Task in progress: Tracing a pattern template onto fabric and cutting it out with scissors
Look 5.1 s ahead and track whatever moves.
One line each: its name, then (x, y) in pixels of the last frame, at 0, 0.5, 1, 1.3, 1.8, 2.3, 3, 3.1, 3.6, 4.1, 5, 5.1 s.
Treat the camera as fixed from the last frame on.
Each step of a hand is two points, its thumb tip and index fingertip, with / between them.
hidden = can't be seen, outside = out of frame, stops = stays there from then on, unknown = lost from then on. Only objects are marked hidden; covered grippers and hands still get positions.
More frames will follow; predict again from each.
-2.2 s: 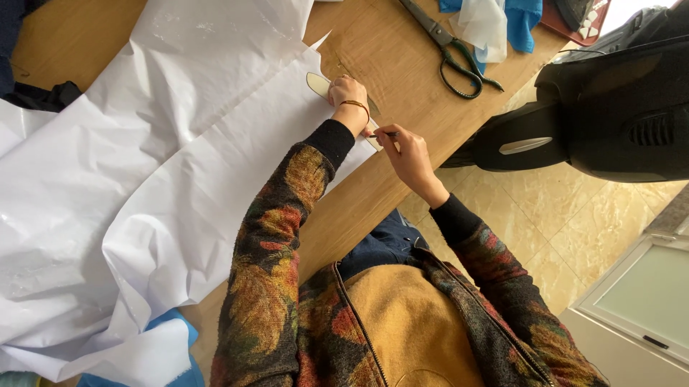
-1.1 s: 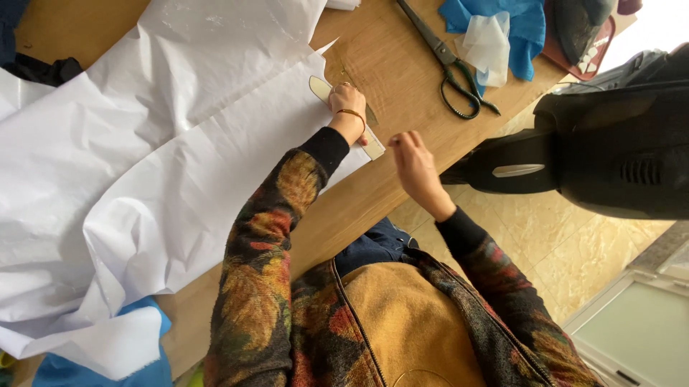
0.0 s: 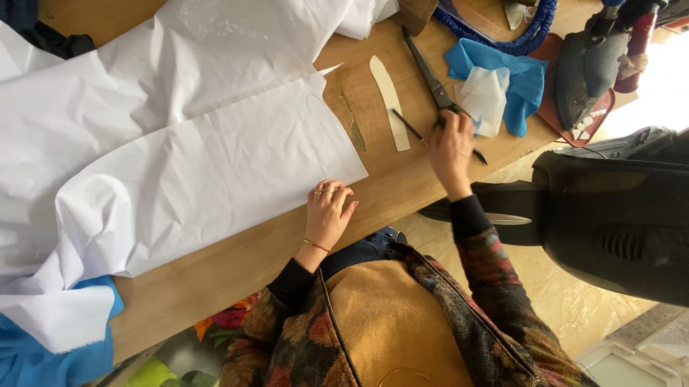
large black tailor's scissors: (441, 99) (440, 100) (444, 160) (406, 234) (388, 234) (382, 228) (380, 225) (380, 224) (377, 220) (377, 221) (374, 211) (373, 211)
left hand: (356, 203)/(350, 196) (351, 205)/(343, 185) (352, 207)/(344, 185) (354, 206)/(349, 179) (362, 211)/(357, 183) stops
right hand: (435, 131)/(442, 112) (454, 141)/(466, 112) (429, 203)/(438, 171) (428, 250)/(402, 241) (400, 251)/(391, 235) (391, 246)/(387, 230) (388, 239)/(381, 230) (388, 239)/(381, 230) (384, 235)/(381, 228) (383, 234)/(379, 228) (377, 222)/(377, 223) (377, 221)/(377, 222)

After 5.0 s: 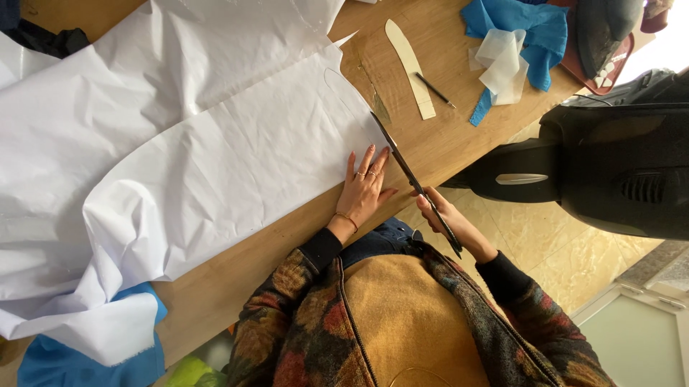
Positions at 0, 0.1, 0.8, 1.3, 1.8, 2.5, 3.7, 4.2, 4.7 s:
large black tailor's scissors: (416, 185) (415, 184) (410, 174) (412, 171) (407, 158) (403, 143) (403, 126) (402, 116) (403, 109)
right hand: (417, 196)/(413, 197) (416, 194)/(412, 196) (410, 183)/(408, 189) (412, 178)/(412, 186) (408, 167)/(407, 172) (405, 154)/(404, 158) (404, 133)/(404, 139) (403, 125)/(406, 126) (403, 118)/(406, 115)

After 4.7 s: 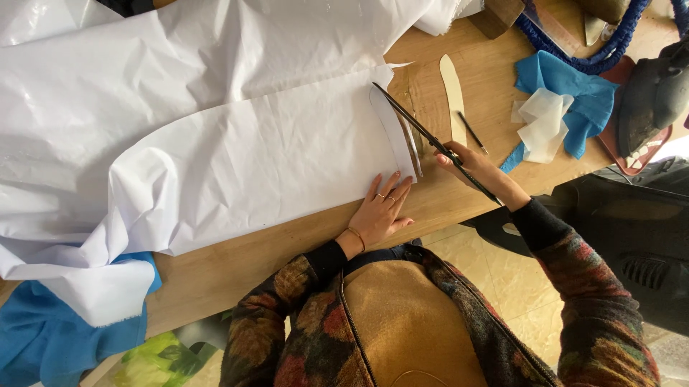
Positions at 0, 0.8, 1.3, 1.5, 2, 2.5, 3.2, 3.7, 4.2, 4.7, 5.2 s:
large black tailor's scissors: (436, 144) (455, 213) (437, 251) (430, 246) (428, 242) (428, 241) (423, 229) (422, 225) (419, 215) (418, 204) (419, 199)
right hand: (434, 154)/(437, 150) (466, 224)/(452, 233) (449, 268)/(432, 266) (435, 262)/(423, 256) (430, 258)/(423, 252) (427, 256)/(422, 253) (421, 240)/(418, 240) (423, 237)/(417, 239) (420, 225)/(415, 230) (418, 213)/(414, 220) (420, 209)/(415, 216)

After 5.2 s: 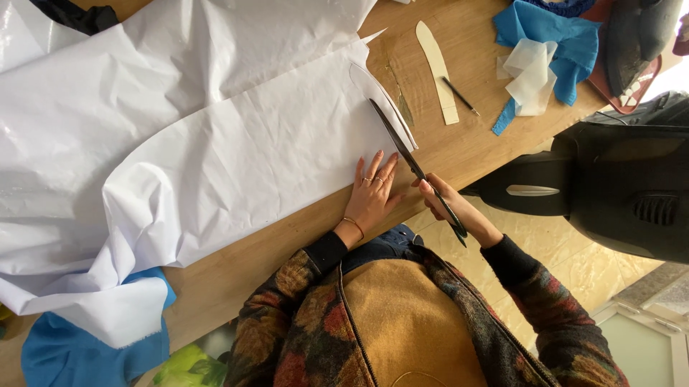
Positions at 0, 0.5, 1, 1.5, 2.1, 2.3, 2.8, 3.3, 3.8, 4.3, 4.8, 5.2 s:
large black tailor's scissors: (417, 170) (415, 159) (415, 157) (413, 150) (413, 144) (412, 142) (409, 142) (407, 143) (404, 143) (395, 144) (387, 148) (378, 153)
left hand: (404, 195)/(399, 161) (405, 194)/(398, 160) (404, 195)/(397, 160) (404, 195)/(397, 159) (403, 194)/(396, 158) (403, 194)/(397, 158) (403, 193)/(397, 158) (403, 194)/(396, 160) (403, 193)/(394, 158) (380, 180)/(351, 148) (332, 163)/(311, 140) (315, 151)/(285, 129)
right hand: (419, 179)/(416, 188) (418, 167)/(415, 179) (420, 163)/(416, 174) (417, 157)/(415, 167) (414, 153)/(415, 162) (414, 151)/(414, 160) (412, 149)/(410, 160) (410, 146)/(410, 160) (408, 148)/(409, 161) (401, 149)/(397, 162) (394, 150)/(382, 167) (383, 153)/(371, 169)

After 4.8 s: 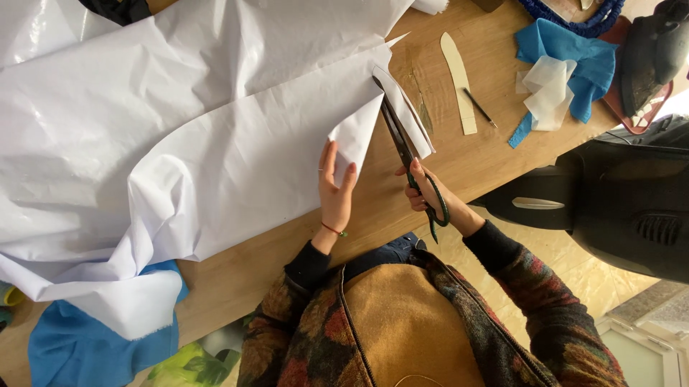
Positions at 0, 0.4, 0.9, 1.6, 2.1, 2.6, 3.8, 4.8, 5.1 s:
large black tailor's scissors: (406, 154) (398, 158) (386, 156) (371, 154) (365, 152) (358, 153) (342, 138) (337, 134) (336, 133)
large white fabric sheet: (216, 125) (216, 123) (210, 122) (200, 123) (197, 121) (196, 121) (194, 116) stops
left hand: (355, 165)/(334, 142) (337, 153)/(308, 130) (326, 152)/(302, 131) (310, 151)/(296, 132) (307, 151)/(294, 132) (301, 150)/(292, 132) (295, 146)/(290, 129) stops
right hand: (414, 156)/(399, 172) (404, 159)/(388, 173) (393, 157)/(374, 173) (375, 157)/(358, 172) (372, 154)/(350, 169) (365, 152)/(342, 170) (347, 132)/(319, 160) (337, 121)/(309, 149) (337, 129)/(309, 155)

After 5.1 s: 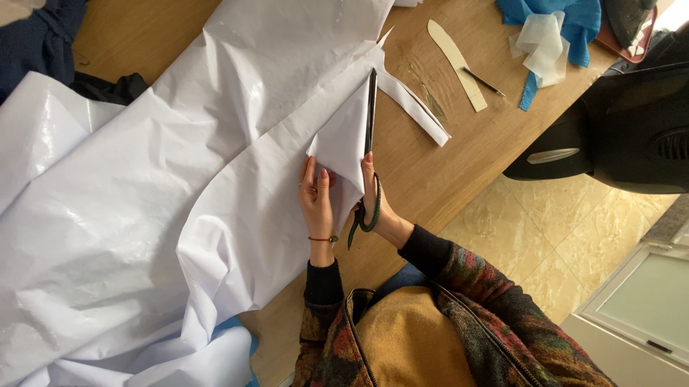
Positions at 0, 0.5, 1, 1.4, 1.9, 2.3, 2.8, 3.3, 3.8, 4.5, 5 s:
large black tailor's scissors: (368, 151) (405, 151) (483, 134) (492, 122) (472, 121) (453, 117) (478, 96) (506, 108) (508, 102) (508, 47) (496, 29)
large white fabric sheet: (220, 173) (226, 177) (242, 166) (244, 170) (252, 168) (253, 167) (258, 162) (254, 166) (252, 169) (265, 164) (231, 196)
left hand: (323, 172)/(312, 158) (328, 173)/(315, 158) (339, 160)/(313, 148) (369, 84)/(361, 73) (370, 78)/(362, 74) (375, 81)/(358, 74) (382, 73)/(370, 68) (392, 102)/(387, 101) (387, 102)/(384, 89) (395, 83)/(396, 82) (272, 349)/(267, 344)
right hand: (369, 146)/(346, 178) (414, 154)/(387, 167) (497, 136)/(477, 146) (509, 123)/(487, 133) (487, 128)/(464, 132) (468, 126)/(444, 124) (492, 102)/(471, 107) (526, 105)/(500, 119) (521, 96)/(517, 119) (502, 76)/(504, 47) (506, 61)/(511, 23)

